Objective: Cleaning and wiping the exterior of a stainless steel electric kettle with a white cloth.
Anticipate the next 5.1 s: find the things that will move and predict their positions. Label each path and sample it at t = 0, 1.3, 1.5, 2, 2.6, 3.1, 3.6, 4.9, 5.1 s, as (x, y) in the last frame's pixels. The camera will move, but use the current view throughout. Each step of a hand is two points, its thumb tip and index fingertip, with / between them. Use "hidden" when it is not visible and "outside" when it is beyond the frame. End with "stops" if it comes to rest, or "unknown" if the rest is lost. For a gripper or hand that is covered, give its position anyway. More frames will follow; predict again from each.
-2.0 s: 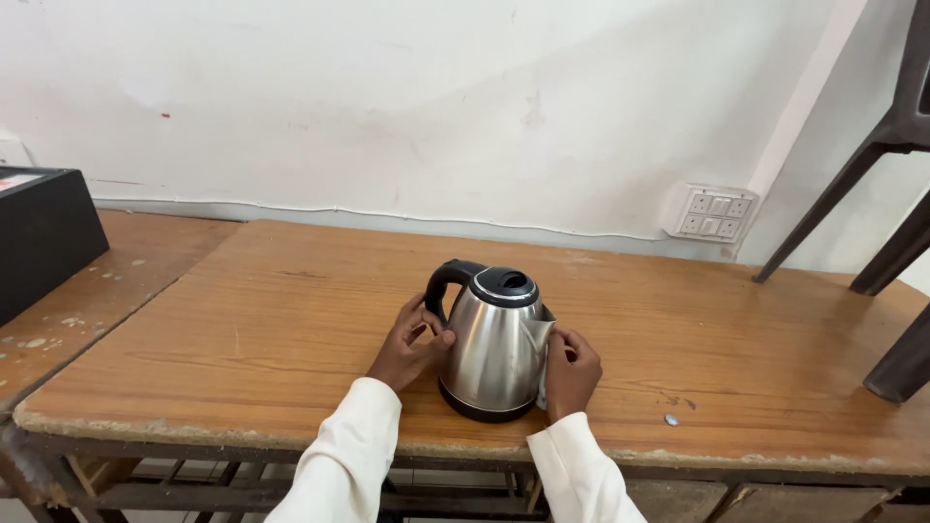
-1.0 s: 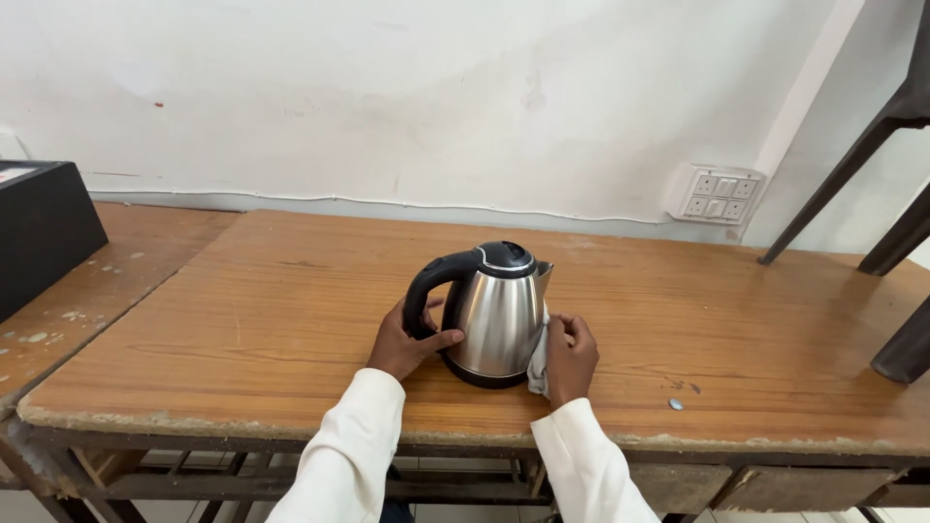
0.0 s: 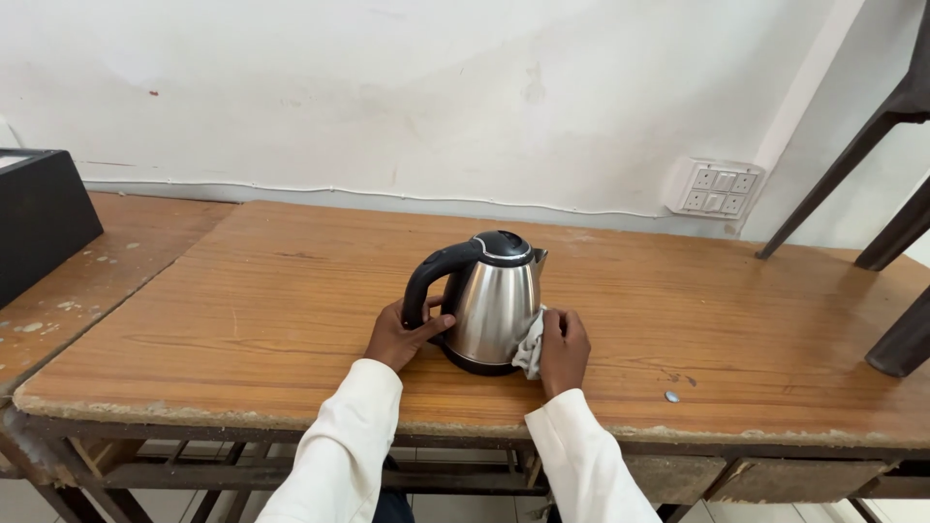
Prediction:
stainless steel electric kettle: (490, 307) (491, 309) (486, 304) (473, 300) (470, 302) (468, 300) (482, 318) stops
white cloth: (529, 346) (530, 320) (532, 300) (518, 314) (512, 325) (508, 308) (526, 321) (514, 265) (525, 259)
left hand: (453, 319)/(424, 327) (449, 317)/(425, 322) (449, 315)/(425, 321) (419, 292)/(418, 294) (409, 304)/(406, 293) (415, 310)/(415, 293) (417, 311)/(419, 286) (505, 272)/(480, 239) (508, 274)/(481, 248)
right hand: (550, 313)/(544, 311) (547, 309)/(553, 275) (520, 312)/(534, 273) (501, 312)/(527, 271) (514, 330)/(530, 275) (501, 317)/(526, 274) (546, 313)/(552, 275) (510, 288)/(513, 255) (534, 267)/(533, 244)

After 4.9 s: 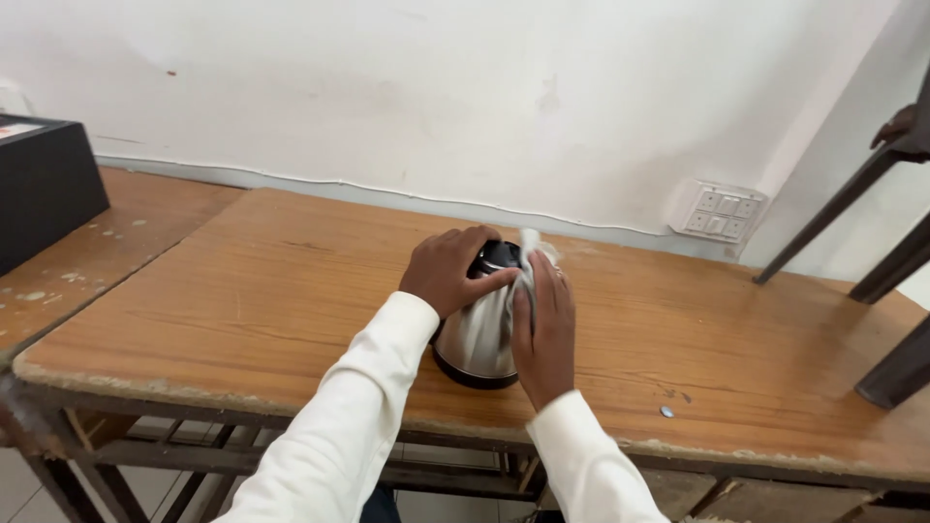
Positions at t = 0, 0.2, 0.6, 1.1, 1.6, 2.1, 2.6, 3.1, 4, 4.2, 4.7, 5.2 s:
stainless steel electric kettle: (481, 320) (486, 318) (488, 318) (489, 314) (486, 318) (489, 316) (486, 309) (494, 301) (494, 283) (492, 281) (485, 275) (491, 281)
white cloth: (527, 266) (537, 261) (545, 277) (545, 324) (544, 298) (540, 280) (539, 274) (542, 284) (530, 307) (533, 307) (526, 303) (535, 303)
left hand: (517, 273)/(494, 238) (520, 274)/(495, 248) (520, 274)/(492, 246) (520, 274)/(492, 244) (520, 274)/(492, 246) (524, 272)/(496, 246) (522, 269)/(488, 240) (512, 268)/(486, 240) (453, 298)/(454, 300) (458, 316)/(465, 321) (465, 311)/(431, 274) (489, 345)/(480, 326)
right hand: (522, 288)/(527, 256) (546, 270)/(546, 247) (549, 286)/(552, 262) (543, 326)/(542, 310) (549, 301)/(560, 270) (536, 286)/(559, 252) (536, 290)/(533, 268) (531, 310)/(555, 276) (521, 312)/(526, 286) (534, 307)/(544, 280) (527, 311)/(538, 277) (517, 320)/(516, 286)

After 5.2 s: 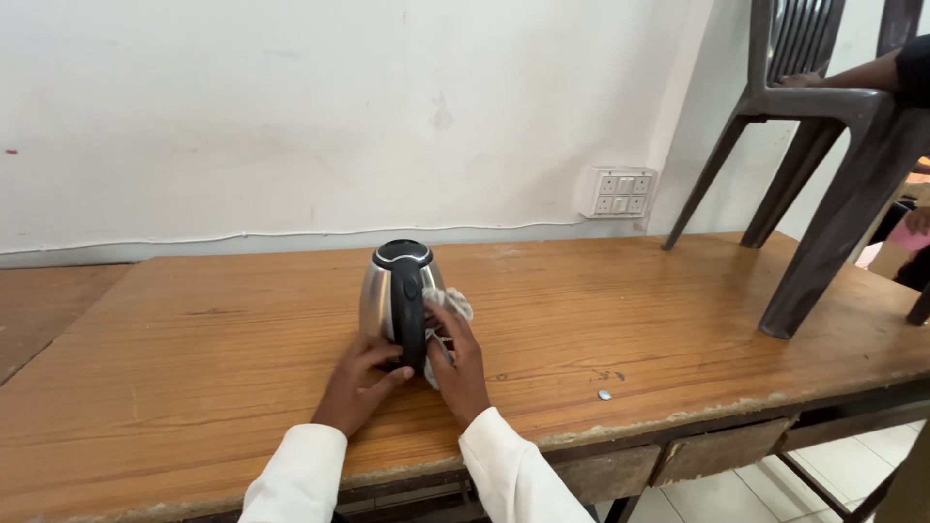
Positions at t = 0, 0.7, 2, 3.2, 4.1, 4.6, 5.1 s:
stainless steel electric kettle: (401, 307) (385, 312) (389, 339) (387, 339) (395, 345) stops
white cloth: (446, 320) (440, 337) (459, 352) (435, 289) (440, 276) (444, 344) (448, 358)
left hand: (411, 371)/(400, 354) (393, 360)/(335, 313) (397, 357)/(329, 310) (405, 368)/(343, 311) (399, 356)/(348, 300) stops
right hand: (432, 340)/(424, 307) (446, 333)/(448, 306) (481, 315)/(460, 319) (432, 325)/(421, 285) (438, 307)/(423, 280) (446, 335)/(443, 302) (451, 332)/(443, 306)

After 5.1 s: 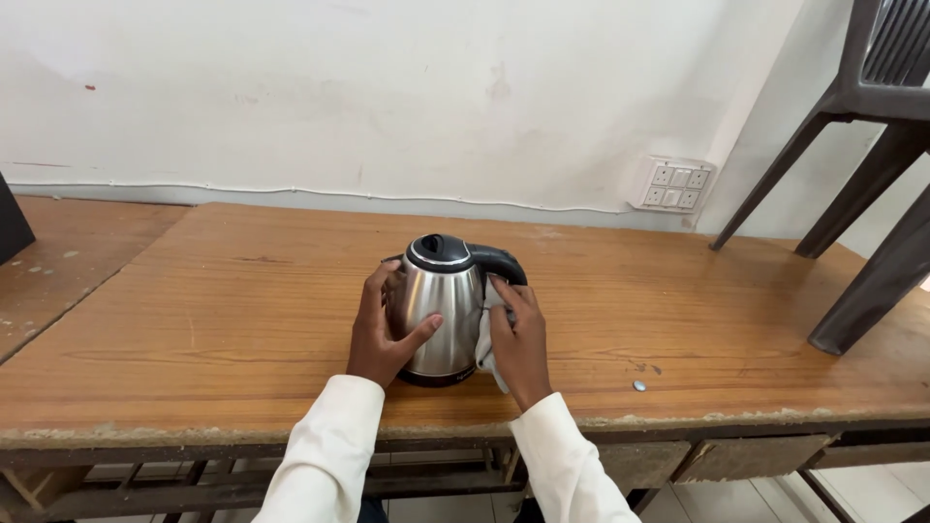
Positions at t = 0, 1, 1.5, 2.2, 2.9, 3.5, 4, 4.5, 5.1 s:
white cloth: (490, 330) (501, 305) (513, 339) (513, 343) (491, 323) (473, 324) (474, 308) (501, 306) (423, 279)
left hand: (441, 320)/(398, 262) (440, 323)/(395, 258) (445, 322)/(397, 263) (446, 326)/(390, 256) (447, 328)/(391, 260) (408, 299)/(391, 261) (401, 299)/(394, 259) (410, 305)/(401, 261) (417, 304)/(398, 260)
right hand: (496, 304)/(490, 278) (502, 294)/(497, 266) (528, 302)/(535, 286) (521, 315)/(524, 304) (493, 291)/(504, 269) (451, 298)/(451, 283) (454, 279)/(447, 264) (475, 245)/(456, 229) (435, 310)/(455, 252)

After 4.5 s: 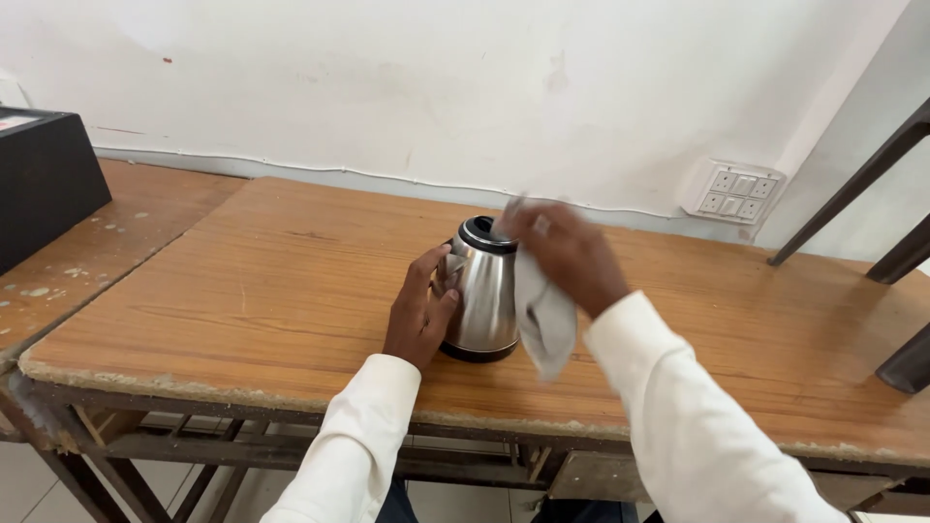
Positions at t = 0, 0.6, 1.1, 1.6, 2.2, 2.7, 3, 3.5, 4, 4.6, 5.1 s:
white cloth: (542, 302) (466, 269) (492, 222) (509, 253) (521, 231) (499, 250) (509, 262) (490, 256) (468, 302) (485, 314) (488, 319)
right hand: (520, 239)/(503, 222) (476, 300)/(501, 244) (491, 254)/(479, 230) (512, 231)/(505, 215) (566, 183)/(559, 179) (496, 282)/(479, 240) (523, 231)/(518, 187) (519, 225)/(527, 218) (503, 303)/(469, 297) (496, 308)/(482, 288) (481, 341)/(482, 311)

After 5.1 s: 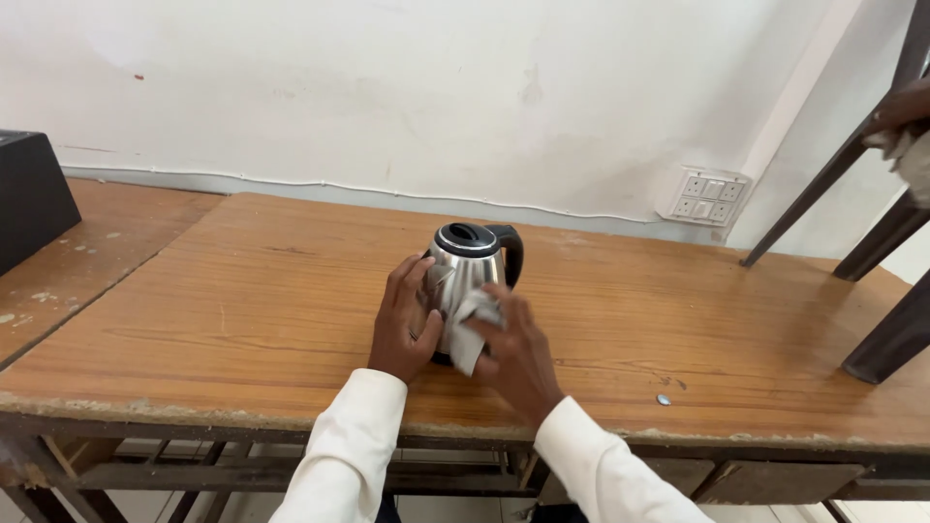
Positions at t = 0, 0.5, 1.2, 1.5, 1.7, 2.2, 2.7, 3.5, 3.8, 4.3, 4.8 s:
white cloth: (469, 327) (505, 311) (514, 315) (500, 311) (508, 319) (527, 313) (523, 320) (498, 337) (521, 334) (519, 332) (512, 333)
left hand: (433, 315)/(430, 260) (414, 280)/(408, 247) (403, 283)/(415, 284) (414, 287)/(413, 282) (451, 303)/(415, 269) (450, 304)/(418, 279) (449, 311)/(422, 288) (471, 346)/(428, 292) (471, 343)/(430, 293) (461, 323)/(413, 282) (461, 323)/(412, 283)
right hand: (463, 350)/(464, 320) (496, 314)/(514, 285) (511, 315)/(523, 287) (496, 324)/(508, 289) (509, 328)/(516, 293) (519, 312)/(537, 290) (519, 318)/(534, 296) (490, 337)/(513, 315) (520, 328)/(534, 312) (516, 332)/(526, 308) (503, 330)/(519, 314)

